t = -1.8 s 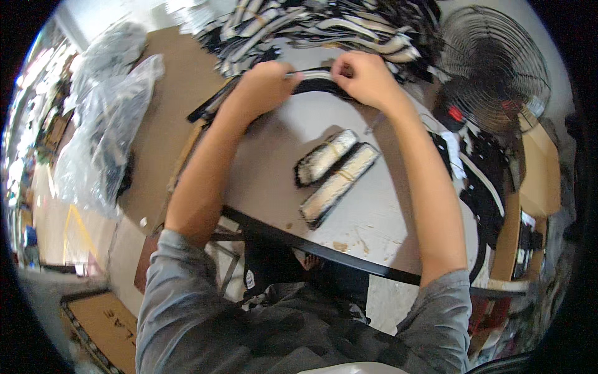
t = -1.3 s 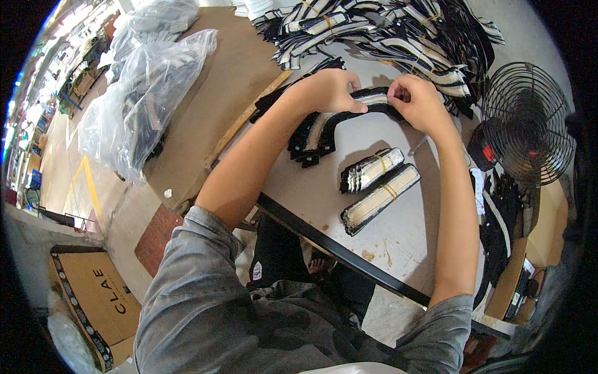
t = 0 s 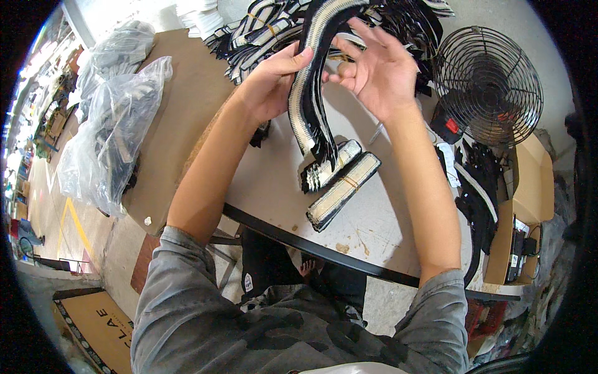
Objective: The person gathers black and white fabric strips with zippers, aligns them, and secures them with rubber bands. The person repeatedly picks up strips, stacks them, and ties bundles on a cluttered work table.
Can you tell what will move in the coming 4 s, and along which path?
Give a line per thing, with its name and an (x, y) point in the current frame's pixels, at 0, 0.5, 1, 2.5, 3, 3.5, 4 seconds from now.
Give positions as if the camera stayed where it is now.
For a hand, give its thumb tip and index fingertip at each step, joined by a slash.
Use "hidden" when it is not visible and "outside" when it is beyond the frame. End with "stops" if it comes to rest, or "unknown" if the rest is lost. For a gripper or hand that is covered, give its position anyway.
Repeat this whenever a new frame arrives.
stack of wide curved black and white strips: (313, 61) (324, 54) (274, 39) (276, 55) (299, 81) (416, 40) (324, 110)
short bundle of white strips: (336, 163) (336, 163) (336, 163) (336, 163) (336, 163) (344, 153) (255, 102)
straight bundle of cream strips: (344, 191) (344, 191) (344, 191) (344, 191) (344, 191) (354, 178) (271, 100)
yellow rubber band: (344, 58) (382, 25) hidden (271, 27) (292, 71) hidden hidden
left hand: (309, 45)/(324, 49) (327, 65)/(321, 52) (258, 25)/(295, 18) (281, 60)/(254, 14) (285, 70)/(252, 52) (348, 184)/(345, 130) (281, 112)/(252, 93)
right hand: (383, 29)/(345, 19) (448, 17)/outside (426, 7)/outside (313, 39)/(317, 16) (295, 40)/(311, 58) outside (306, 93)/(315, 108)

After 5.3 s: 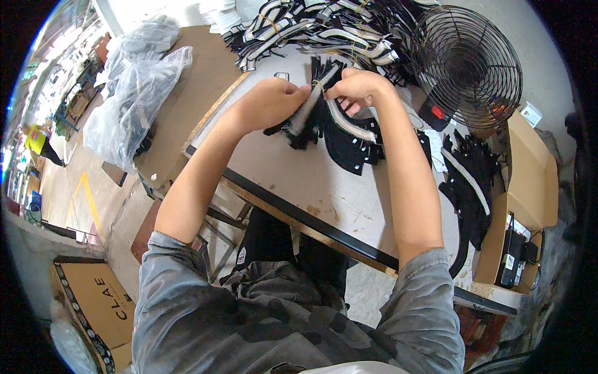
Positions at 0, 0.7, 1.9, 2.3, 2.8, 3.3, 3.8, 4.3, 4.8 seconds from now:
stack of wide curved black and white strips: (340, 114) (320, 110) (323, 126) (273, 104) (210, 128) (230, 116) (271, 77) (259, 91) (264, 83)
short bundle of white strips: (281, 79) (273, 90) (289, 89) (224, 84) (177, 127) (194, 125) (228, 77) (213, 83) hidden
straight bundle of cream strips: hidden hidden (315, 95) (248, 89) (189, 133) (205, 118) (244, 81) (224, 89) (232, 90)
bundle of long narrow black and white strips: (311, 98) (294, 99) (296, 104) (260, 47) (185, 100) (201, 82) (227, 26) (219, 25) (220, 39)
yellow rubber band: hidden hidden hidden hidden (263, 100) (260, 93) (284, 79) (291, 98) (297, 43)
left hand: (306, 84)/(293, 99) (278, 96)/(261, 84) (296, 84)/(291, 97) (228, 84)/(248, 83) (172, 130)/(197, 105) (196, 115)/(222, 98) (237, 77)/(269, 76) (215, 90)/(267, 85) (255, 115)/(257, 71)
right hand: (320, 97)/(330, 95) (308, 93)/(317, 97) (299, 88)/(309, 100) (238, 91)/(272, 60) (271, 101)/(269, 95) (260, 96)/(260, 95) (276, 76)/(279, 72) (303, 72)/(306, 78) (293, 10)/(277, 16)

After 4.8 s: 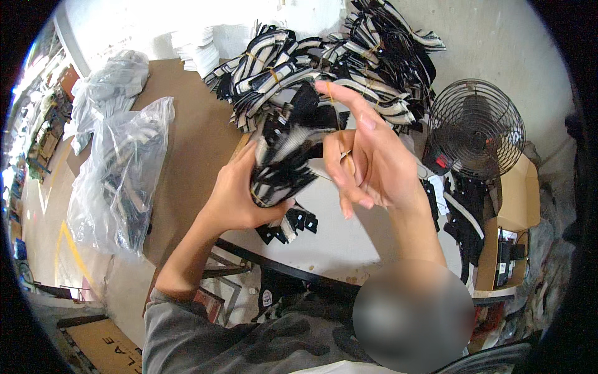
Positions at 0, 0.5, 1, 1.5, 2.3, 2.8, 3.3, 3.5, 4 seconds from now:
stack of wide curved black and white strips: (290, 164) (318, 179) (289, 161) (286, 154) (302, 152) (293, 157) (245, 132) (227, 129) (313, 256)
short bundle of white strips: hidden hidden hidden (243, 162) (261, 142) (249, 153) (198, 128) (182, 124) hidden
straight bundle of cream strips: (264, 185) (288, 214) (270, 190) (275, 168) (290, 155) (282, 164) (219, 137) (199, 130) (252, 234)
bundle of long narrow black and white strips: (271, 150) (271, 147) (270, 144) (240, 122) (263, 106) (258, 112) (232, 128) (216, 120) (289, 207)
yellow rubber band: (336, 126) (241, 163) (265, 188) (265, 166) (275, 147) (264, 164) (267, 153) (276, 141) (242, 246)
left hand: (287, 203)/(278, 147) (292, 227)/(304, 164) (288, 196)/(281, 142) (265, 167)/(271, 146) (261, 160)/(261, 124) (276, 181)/(279, 146) (212, 135)/(242, 121) (190, 133)/(226, 113) (224, 252)/(274, 213)
right hand: (362, 110)/(315, 90) (290, 330)/(248, 162) (288, 221)/(293, 203) (281, 198)/(296, 183) (274, 156)/(295, 134) (267, 171)/(293, 141) (323, 144)/(321, 167) (359, 112)/(346, 159) (339, 115)/(301, 99)

